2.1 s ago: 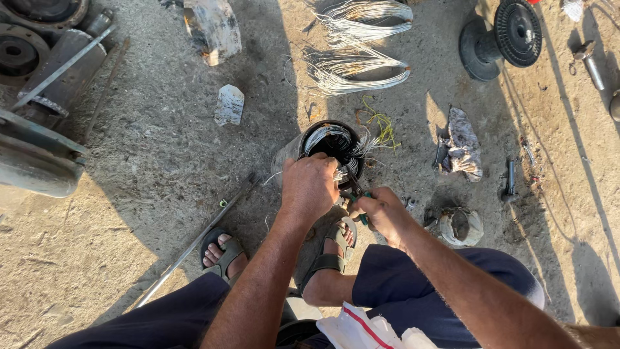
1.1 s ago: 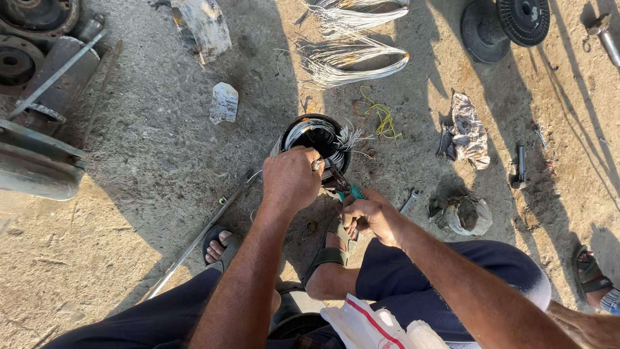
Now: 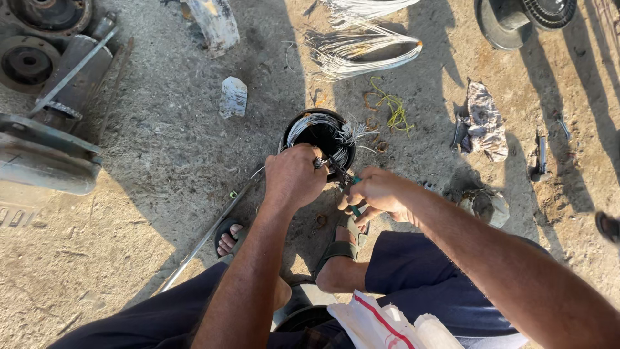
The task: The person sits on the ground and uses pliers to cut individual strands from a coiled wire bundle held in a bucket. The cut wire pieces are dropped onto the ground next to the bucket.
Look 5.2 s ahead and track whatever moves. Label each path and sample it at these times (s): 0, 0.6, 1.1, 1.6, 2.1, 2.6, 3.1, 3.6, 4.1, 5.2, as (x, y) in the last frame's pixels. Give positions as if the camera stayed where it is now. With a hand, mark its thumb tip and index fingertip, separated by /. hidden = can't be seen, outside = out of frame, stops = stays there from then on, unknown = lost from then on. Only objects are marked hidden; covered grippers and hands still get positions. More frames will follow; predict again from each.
green-handled cutting pliers: (347, 182) (350, 181) (347, 177) (345, 178) (346, 179) (351, 184) (376, 160) (373, 142) (397, 110) (371, 122)
black cylindrical motor housing with white wire coils: (319, 143) (319, 144) (321, 140) (319, 142) (318, 144) (317, 145) (315, 142) (320, 143) (328, 143) (314, 155)
left hand: (322, 170)/(316, 164) (325, 170)/(321, 160) (324, 169)/(319, 159) (326, 167)/(322, 156) (325, 167)/(322, 159) (326, 169)/(320, 160) (329, 175)/(324, 160) (329, 186)/(321, 165) (330, 184)/(323, 164) (275, 157)/(265, 123)
right hand: (352, 200)/(349, 202) (350, 191)/(346, 192) (349, 187)/(349, 197) (349, 186)/(350, 192) (347, 184)/(345, 193) (349, 196)/(348, 200) (336, 172)/(363, 158) (339, 151)/(368, 137) (358, 127)/(389, 110) (342, 132)/(360, 125)

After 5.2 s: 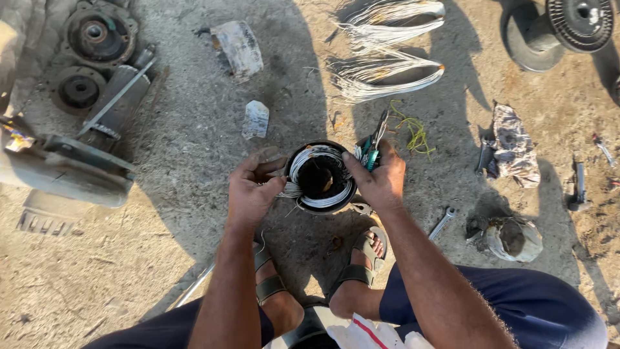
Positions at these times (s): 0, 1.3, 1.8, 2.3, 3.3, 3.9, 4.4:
green-handled cutting pliers: (375, 145) (353, 220) (353, 223) (342, 232) (356, 221) (367, 211) (363, 202)
black cylindrical motor housing with white wire coils: (321, 176) (315, 174) (304, 178) (308, 169) (318, 166) (323, 164) (324, 165)
left hand: (283, 178)/(275, 147) (314, 216)/(268, 163) (320, 217)/(309, 195) (319, 193)/(314, 185) (332, 195)/(331, 181) (344, 197)/(329, 171) (341, 195)/(331, 180)
right hand: (347, 155)/(364, 148) (349, 249)/(332, 234) (347, 253)/(329, 233) (341, 261)/(325, 243) (356, 222)/(349, 230) (363, 214)/(360, 220) (365, 221)/(364, 222)

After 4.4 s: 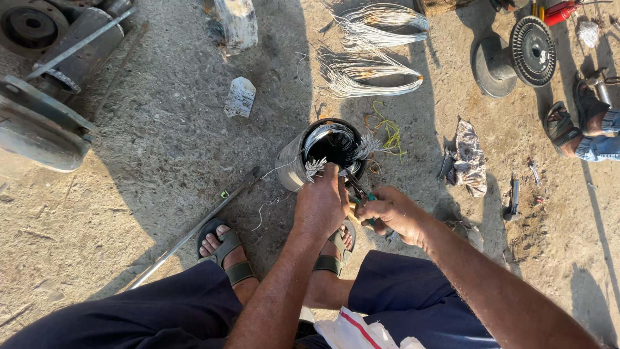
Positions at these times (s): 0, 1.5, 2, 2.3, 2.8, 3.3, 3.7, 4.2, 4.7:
green-handled cutting pliers: (359, 194) (354, 195) (359, 191) (359, 187) (356, 184) (354, 183) (354, 185) (355, 180) (380, 169)
right hand: (361, 212)/(357, 214) (362, 218)/(357, 217) (352, 193)/(354, 210) (351, 190)/(350, 210) (352, 186)/(360, 206) (351, 185)/(358, 196) (350, 190)/(357, 200) (344, 187)/(358, 208) (341, 181)/(369, 164)

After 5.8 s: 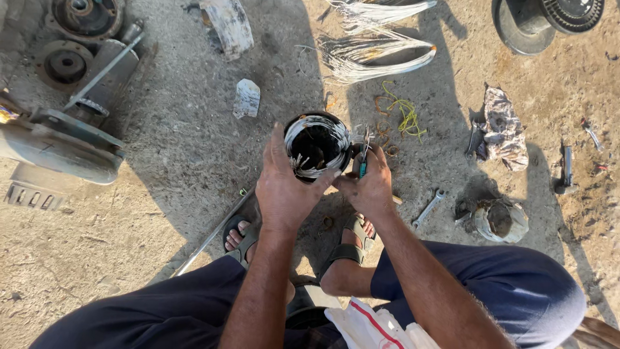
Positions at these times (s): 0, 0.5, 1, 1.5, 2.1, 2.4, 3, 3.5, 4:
green-handled cutting pliers: (364, 159) (370, 158) (378, 126) (387, 135) (407, 158) (394, 206) (375, 203) (375, 198) (376, 188)
black cylindrical motor housing with white wire coils: (318, 146) (323, 154) (323, 153) (332, 149) (342, 146) (341, 147) (342, 145) stops
left hand: (332, 172)/(276, 129) (308, 163)/(282, 132) (308, 164)/(282, 138) (341, 182)/(301, 131) (345, 183)/(333, 158) (345, 180)/(336, 167) (338, 176)/(336, 163) (346, 177)/(338, 163) (348, 184)/(345, 163)
right hand: (334, 179)/(353, 156) (333, 167)/(365, 153) (349, 133)/(367, 128) (354, 144)/(376, 136) (387, 165)/(389, 166) (385, 225)/(372, 213) (375, 199)/(362, 212) (376, 191)/(368, 199) (378, 180)/(377, 192)

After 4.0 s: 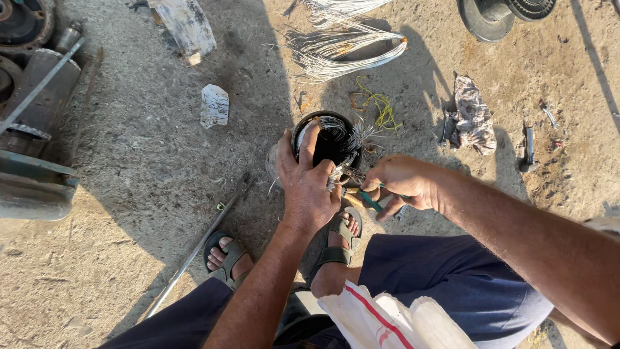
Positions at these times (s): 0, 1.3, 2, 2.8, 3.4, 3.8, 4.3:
green-handled cutting pliers: (364, 190) (362, 191) (351, 191) (358, 186) (354, 192) (368, 167) (364, 179)
black cylindrical motor housing with white wire coils: (323, 146) (324, 145) (325, 147) (329, 146) (332, 146) (336, 123) (333, 132)
left hand: (336, 189)/(331, 168) (336, 180)/(333, 164) (337, 175)/(335, 162) (341, 177)/(337, 163) (343, 173)/(339, 156) (347, 154)/(337, 135) (345, 167)/(343, 144)
right hand: (366, 181)/(365, 193) (359, 208)/(352, 201) (355, 203)/(349, 208) (357, 196)/(361, 207) (349, 185)/(356, 194) (359, 170)/(362, 177) (367, 182)/(353, 182)

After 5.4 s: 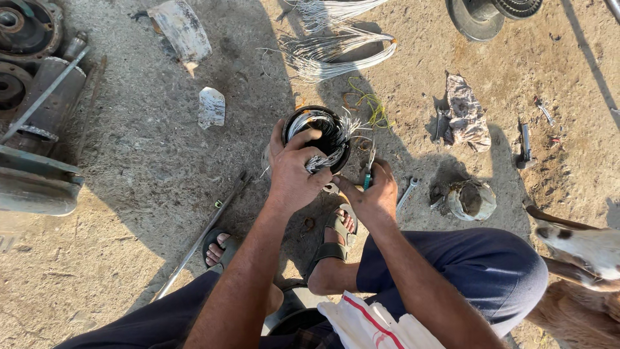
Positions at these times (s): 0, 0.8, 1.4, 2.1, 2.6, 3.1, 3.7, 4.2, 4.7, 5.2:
green-handled cutting pliers: (369, 169) (384, 136) (372, 128) (513, 120) (609, 137) (363, 194) (351, 186) (347, 184) (342, 181) (336, 185)
black cylindrical motor housing with white wire coils: (315, 141) (298, 148) (314, 143) (310, 143) (310, 142) (313, 142) (308, 141) (310, 142) (311, 139) (307, 143)
left hand: (326, 175)/(325, 161) (310, 196)/(298, 165) (317, 174)/(314, 155) (320, 169)/(309, 154) (319, 169)/(310, 152) (322, 172)/(313, 155) (318, 172)/(311, 151) (320, 170)/(313, 158) (318, 171)/(314, 160) (316, 165)/(313, 159)
right hand: (337, 181)/(363, 175) (354, 148)/(376, 139) (342, 133)/(364, 138) (500, 119)/(497, 131) (480, 120)/(491, 119) (364, 195)/(356, 204) (344, 183)/(337, 203) (333, 169)/(334, 200) (330, 172)/(338, 195) (324, 178)/(329, 193)

